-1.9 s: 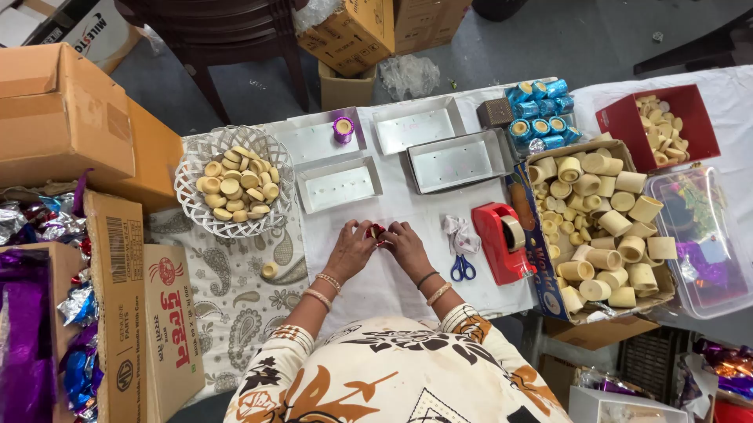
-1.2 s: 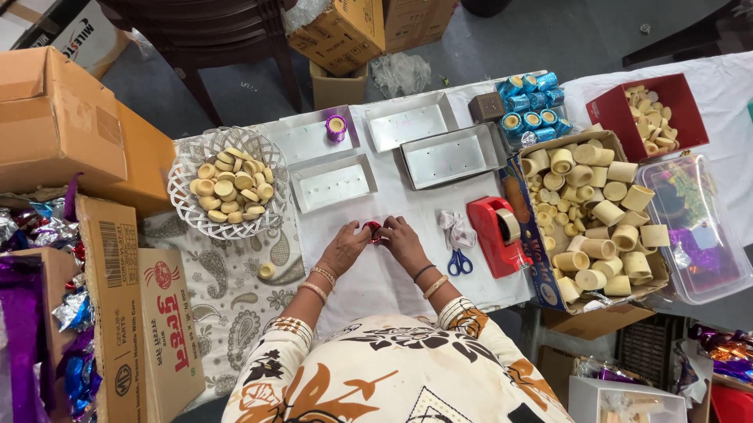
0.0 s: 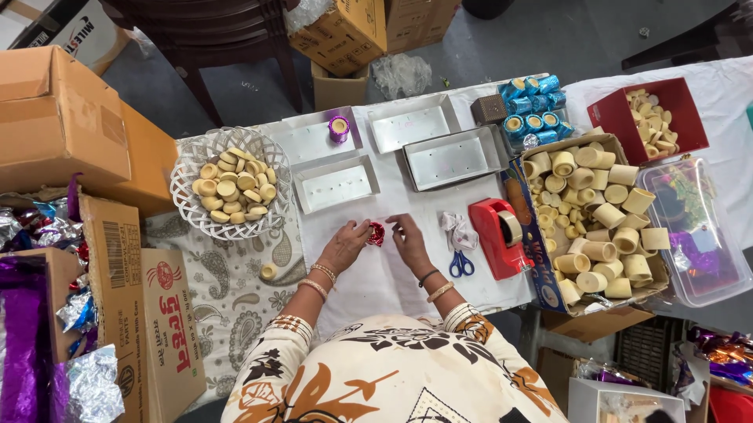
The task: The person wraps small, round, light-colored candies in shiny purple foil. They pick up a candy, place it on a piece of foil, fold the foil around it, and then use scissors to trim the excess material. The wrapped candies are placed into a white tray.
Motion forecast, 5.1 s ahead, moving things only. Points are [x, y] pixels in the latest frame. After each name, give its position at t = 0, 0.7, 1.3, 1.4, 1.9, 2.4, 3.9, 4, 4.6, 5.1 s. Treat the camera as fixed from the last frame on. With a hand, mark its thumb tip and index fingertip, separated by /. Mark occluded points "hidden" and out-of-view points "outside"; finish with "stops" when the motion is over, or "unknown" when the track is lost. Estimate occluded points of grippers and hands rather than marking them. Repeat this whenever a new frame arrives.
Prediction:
left hand: [362, 242]/[370, 228] [367, 229]/[367, 220] [368, 226]/[369, 226] [367, 226]/[370, 226] [368, 239]/[368, 231] [366, 245]/[374, 230] [360, 239]/[371, 228] stops
right hand: [394, 231]/[389, 219] [374, 225]/[377, 219] [381, 243]/[382, 236] [380, 247]/[377, 238] [374, 241]/[376, 235] [373, 241]/[375, 232] [388, 249]/[382, 233] [383, 245]/[376, 232] [377, 241]/[375, 229] [375, 242]/[375, 232]

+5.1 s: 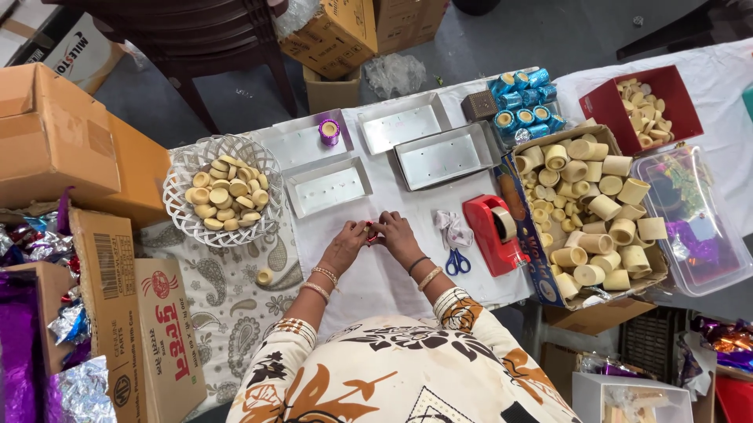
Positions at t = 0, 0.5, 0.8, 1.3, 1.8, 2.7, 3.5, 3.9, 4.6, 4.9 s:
small round cream-colored cap: [265, 276] [265, 276] [265, 276] [265, 276] [265, 276] [265, 276] [265, 276] [265, 276] [262, 273] [333, 247]
left hand: [358, 240]/[369, 233] [361, 240]/[367, 235] [364, 239]/[366, 237] [366, 242]/[369, 233] [367, 244]/[366, 236] [366, 250]/[367, 233] [354, 254]/[364, 236] [340, 256]/[345, 237] [272, 284]/[275, 269] [340, 254]/[333, 240]
right hand: [372, 241]/[372, 232] [373, 224]/[372, 218] [370, 232]/[371, 223] [373, 244]/[371, 228] stops

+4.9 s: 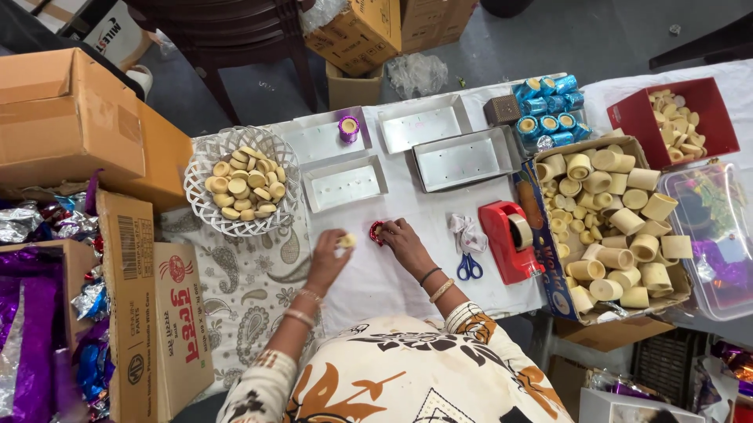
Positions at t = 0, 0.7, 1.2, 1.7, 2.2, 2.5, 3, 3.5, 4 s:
small round cream-colored cap: [347, 241] [381, 228] [381, 226] [380, 224] [380, 225] [381, 227] [370, 216] [369, 229] hidden
left hand: [353, 249]/[347, 234] [381, 236]/[383, 223] [370, 233]/[381, 227] [371, 238]/[381, 228] [369, 233]/[376, 219] [382, 236]/[391, 217] [376, 241]/[374, 212] [375, 240]/[368, 216] [371, 237]/[373, 228]
right hand: [388, 241]/[381, 236] [391, 230]/[393, 220] [385, 228]/[387, 223] [383, 224]/[390, 217] [398, 218]/[399, 217] [398, 234]/[395, 225] [389, 229]/[389, 210] [382, 232]/[378, 218] [386, 235]/[379, 224]

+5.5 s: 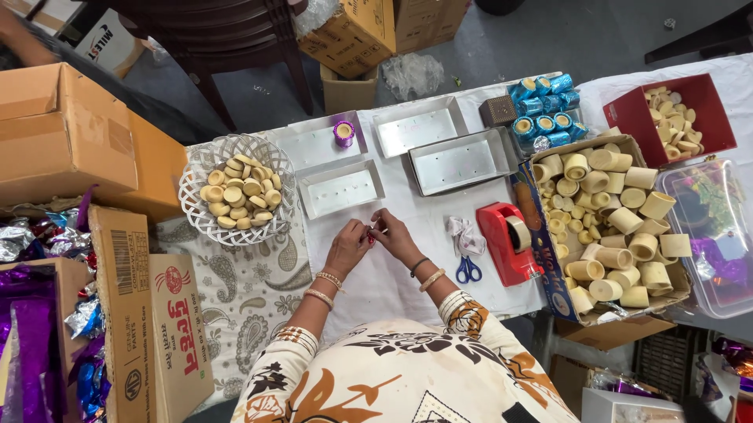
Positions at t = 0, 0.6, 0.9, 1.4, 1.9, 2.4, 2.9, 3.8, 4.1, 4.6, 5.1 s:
right hand: [370, 230]/[375, 220] [370, 237]/[377, 230] [370, 236]/[378, 230] [370, 243]/[368, 235] [373, 246]/[367, 231] [371, 246]/[363, 232] [370, 243]/[362, 227] [376, 233]/[368, 223] [370, 237]/[363, 230] [368, 239]/[367, 235] [384, 232]/[379, 227]

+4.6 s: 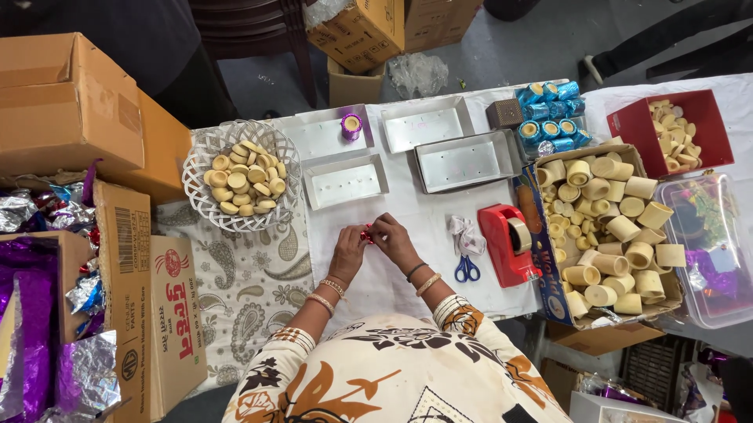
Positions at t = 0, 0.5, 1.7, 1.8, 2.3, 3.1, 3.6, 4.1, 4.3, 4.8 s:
right hand: [371, 234]/[371, 231] [387, 229]/[383, 224] [376, 243]/[369, 231] [376, 244]/[368, 229] [375, 237]/[370, 225] [377, 234]/[370, 223] [374, 233]/[373, 221] [375, 231]/[372, 218] [375, 232]/[373, 226] [376, 243]/[380, 231]

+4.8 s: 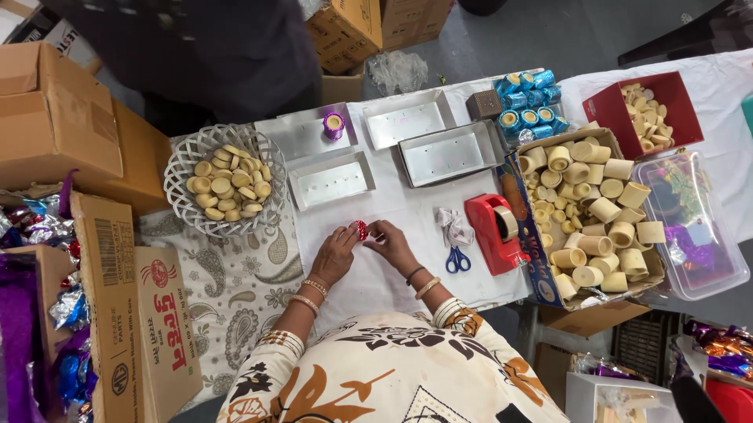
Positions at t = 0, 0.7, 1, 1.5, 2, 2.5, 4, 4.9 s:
left hand: [347, 251]/[358, 233] [357, 242]/[359, 220] [357, 241]/[358, 224] [354, 237]/[359, 226] [354, 238]/[358, 227] [355, 243]/[358, 231] stops
right hand: [365, 243]/[369, 231] [363, 241]/[367, 233] [362, 242]/[371, 236] [363, 242]/[367, 236] [361, 235]/[368, 226] [359, 234]/[364, 226] [526, 254]/[529, 252] [529, 266]/[534, 263]

